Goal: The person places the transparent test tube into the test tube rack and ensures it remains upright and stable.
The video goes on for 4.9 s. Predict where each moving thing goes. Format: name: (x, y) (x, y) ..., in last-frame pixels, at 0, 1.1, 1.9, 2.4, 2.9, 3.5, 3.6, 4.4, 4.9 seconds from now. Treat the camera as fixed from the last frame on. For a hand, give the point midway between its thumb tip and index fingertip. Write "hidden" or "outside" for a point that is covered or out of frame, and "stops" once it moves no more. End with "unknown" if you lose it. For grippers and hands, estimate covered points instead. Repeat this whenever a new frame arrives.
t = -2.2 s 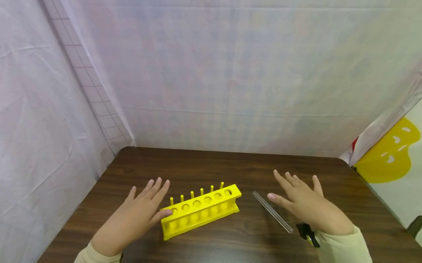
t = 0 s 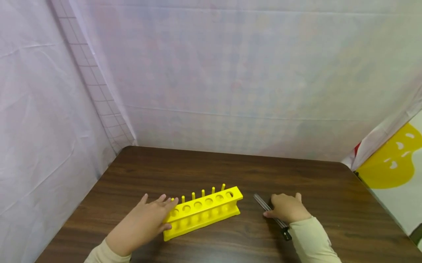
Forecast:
transparent test tube: (272, 214) (270, 213) (277, 209) (274, 204) (274, 199) (270, 193) (269, 193) (262, 185) (258, 178)
right hand: (272, 207) (265, 201) (273, 201) (274, 194) (274, 191) (272, 186) (271, 186) (267, 179) (263, 172)

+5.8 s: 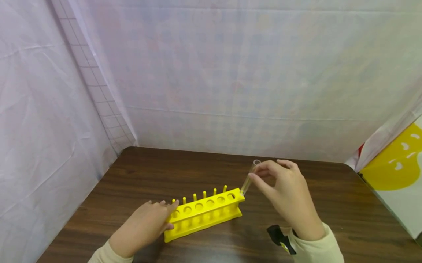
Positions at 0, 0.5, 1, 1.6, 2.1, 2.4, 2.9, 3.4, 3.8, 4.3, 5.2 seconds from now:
transparent test tube: (249, 178) (245, 179) (242, 180) (239, 182) (238, 183) (237, 184) (236, 186) (236, 188) (235, 189) (233, 192) (232, 194)
right hand: (256, 173) (251, 173) (249, 174) (246, 175) (244, 176) (244, 177) (244, 180) (243, 183) (242, 184) (241, 186) (240, 189)

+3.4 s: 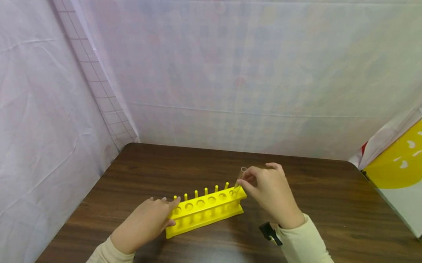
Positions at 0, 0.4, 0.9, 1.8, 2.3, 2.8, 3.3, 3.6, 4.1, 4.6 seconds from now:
transparent test tube: (237, 186) (237, 187) (235, 189) (234, 192) stops
left hand: (185, 210) (185, 210) (185, 209) (185, 209) (185, 209) (185, 210) (185, 211) (185, 210) (186, 209) (168, 184)
right hand: (245, 180) (244, 182) (243, 183) (242, 187) (241, 188) (241, 190) (245, 190) (252, 194) (273, 187) (290, 177)

